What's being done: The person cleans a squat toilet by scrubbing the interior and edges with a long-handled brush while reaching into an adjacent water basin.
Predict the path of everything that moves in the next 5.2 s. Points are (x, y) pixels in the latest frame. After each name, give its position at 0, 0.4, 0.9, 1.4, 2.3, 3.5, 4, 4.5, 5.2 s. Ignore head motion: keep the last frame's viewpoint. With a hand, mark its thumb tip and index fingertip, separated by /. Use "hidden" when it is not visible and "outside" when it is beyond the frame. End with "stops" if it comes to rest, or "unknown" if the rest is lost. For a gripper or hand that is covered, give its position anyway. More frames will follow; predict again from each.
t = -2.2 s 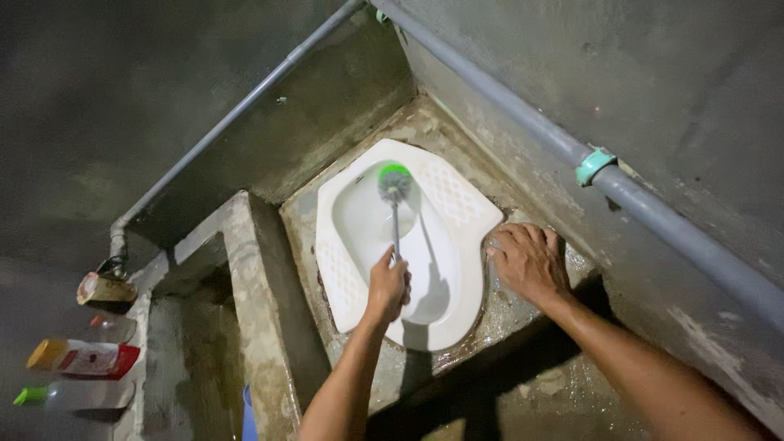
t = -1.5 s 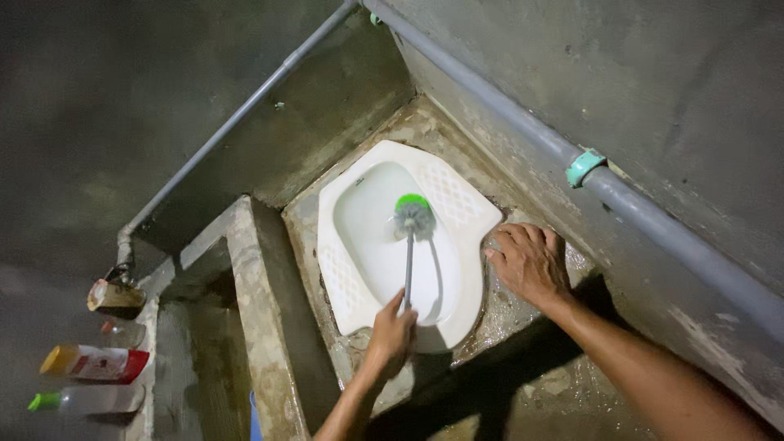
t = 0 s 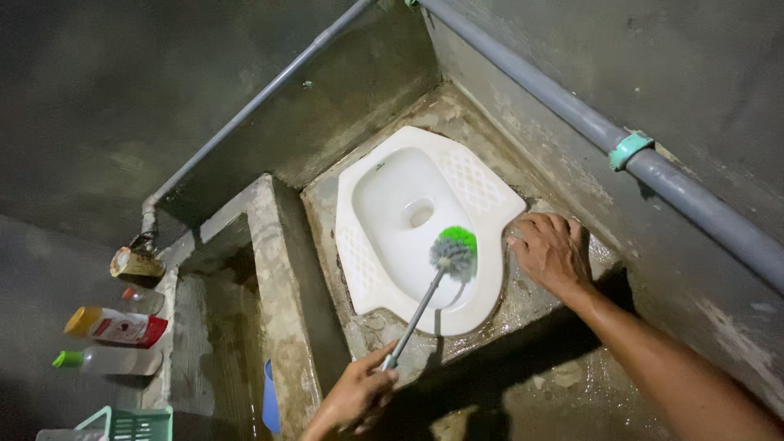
green and gray toilet brush: (437, 281) (433, 253) (428, 231) (434, 272) (432, 249) (428, 250) (417, 262) (430, 272) (434, 283)
left hand: (392, 377)/(396, 344) (427, 323)/(418, 288) (427, 296)/(417, 270) (397, 358)/(400, 328) (412, 329)/(412, 296) (417, 324)/(411, 296) (389, 332)/(393, 306) (399, 355)/(399, 323) (403, 371)/(402, 334)

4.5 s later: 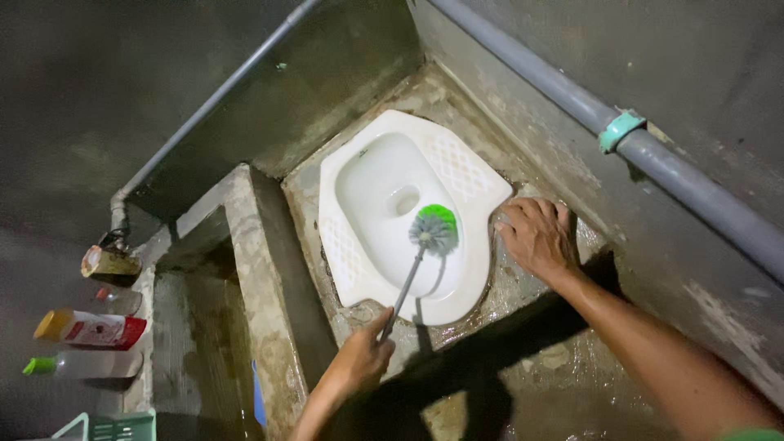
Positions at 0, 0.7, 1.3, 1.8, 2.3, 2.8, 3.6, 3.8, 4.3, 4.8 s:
green and gray toilet brush: (418, 261) (422, 272) (421, 266) (417, 243) (414, 260) (407, 266) (416, 261) (416, 234) (416, 253) (404, 286)
left hand: (389, 347)/(388, 314) (394, 363)/(391, 325) (384, 351)/(386, 313) (406, 324)/(402, 289) (381, 341)/(391, 303) (370, 334)/(378, 302) (384, 346)/(385, 311) (410, 309)/(404, 275) (389, 332)/(390, 300) (347, 351)/(361, 315)

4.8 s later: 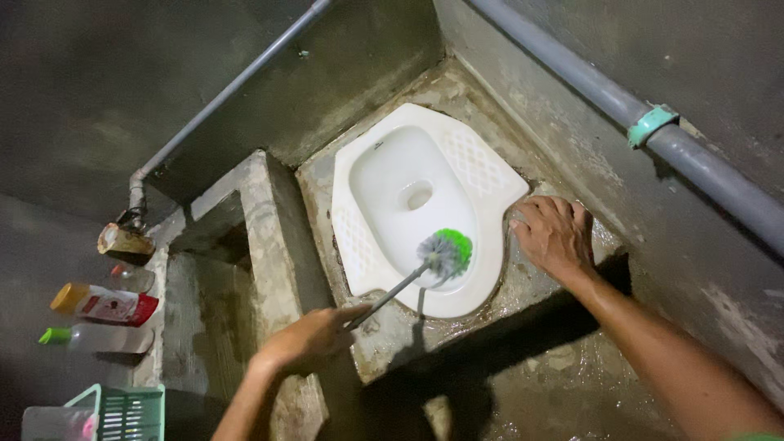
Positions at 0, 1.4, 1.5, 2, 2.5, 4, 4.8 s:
green and gray toilet brush: (414, 276) (427, 259) (420, 236) (415, 282) (409, 239) (414, 271) (423, 269)
left hand: (355, 336)/(370, 302) (382, 333)/(395, 301) (392, 307)/(404, 274) (356, 360)/(371, 318) (379, 295)/(389, 282) (352, 347)/(366, 310) (365, 344)/(373, 313)

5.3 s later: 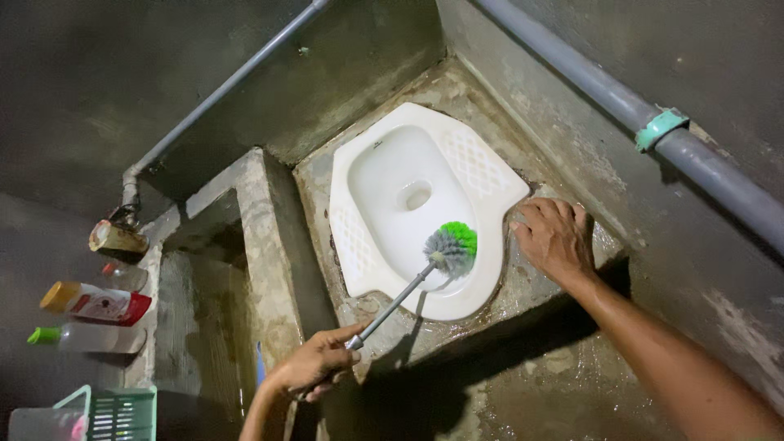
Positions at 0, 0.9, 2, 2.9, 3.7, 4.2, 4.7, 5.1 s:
green and gray toilet brush: (421, 276) (415, 223) (399, 246) (399, 233) (395, 230) (410, 243) (411, 282) (420, 237)
left hand: (358, 356)/(372, 320) (387, 292)/(393, 264) (363, 311)/(374, 282) (373, 293)/(378, 266) (372, 295)/(375, 263) (371, 303)/(383, 274) (337, 354)/(360, 323) (378, 314)/(393, 281)

